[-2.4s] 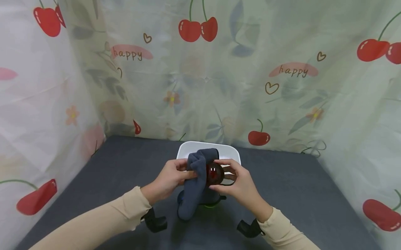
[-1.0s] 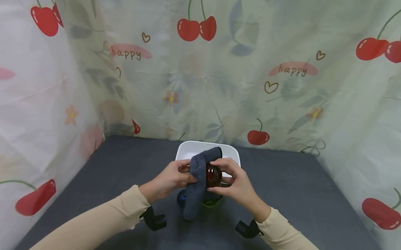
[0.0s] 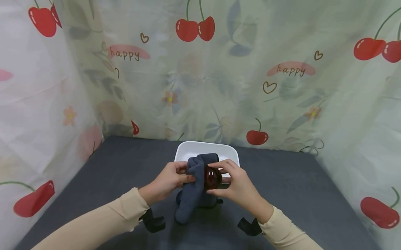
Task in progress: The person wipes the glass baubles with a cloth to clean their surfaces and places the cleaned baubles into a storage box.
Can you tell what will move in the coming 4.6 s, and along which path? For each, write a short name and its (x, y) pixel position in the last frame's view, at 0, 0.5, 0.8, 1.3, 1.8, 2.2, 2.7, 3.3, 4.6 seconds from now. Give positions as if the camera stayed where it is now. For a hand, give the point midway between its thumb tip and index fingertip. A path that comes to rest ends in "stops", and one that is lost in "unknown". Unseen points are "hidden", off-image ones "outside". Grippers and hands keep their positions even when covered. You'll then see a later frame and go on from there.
red glass bauble: (212, 178) (212, 178) (215, 170) (215, 173) (211, 177) (212, 172) (214, 173) (213, 178) (213, 174)
dark gray cloth: (195, 187) (198, 184) (199, 178) (198, 181) (197, 187) (199, 183) (200, 181) (196, 186) (199, 184)
right hand: (208, 177) (208, 176) (213, 169) (210, 173) (208, 175) (210, 170) (211, 172) (210, 177) (211, 173)

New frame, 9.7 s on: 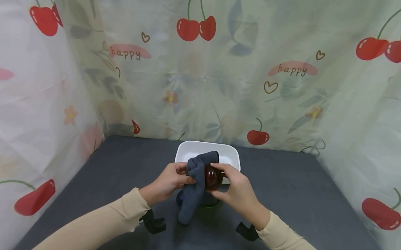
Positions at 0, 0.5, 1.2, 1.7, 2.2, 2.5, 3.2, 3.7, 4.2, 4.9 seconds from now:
left hand: (200, 171) (199, 171) (197, 171) (198, 171) (200, 167) (198, 166) (198, 167) (197, 167) (199, 169) (199, 163)

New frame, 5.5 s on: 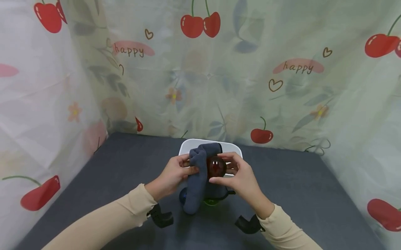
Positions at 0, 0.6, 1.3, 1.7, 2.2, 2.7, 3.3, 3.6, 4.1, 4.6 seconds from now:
red glass bauble: (216, 167) (216, 166) (215, 173) (215, 171) (215, 175) (215, 174) (214, 172) (213, 175) (215, 173) (218, 172)

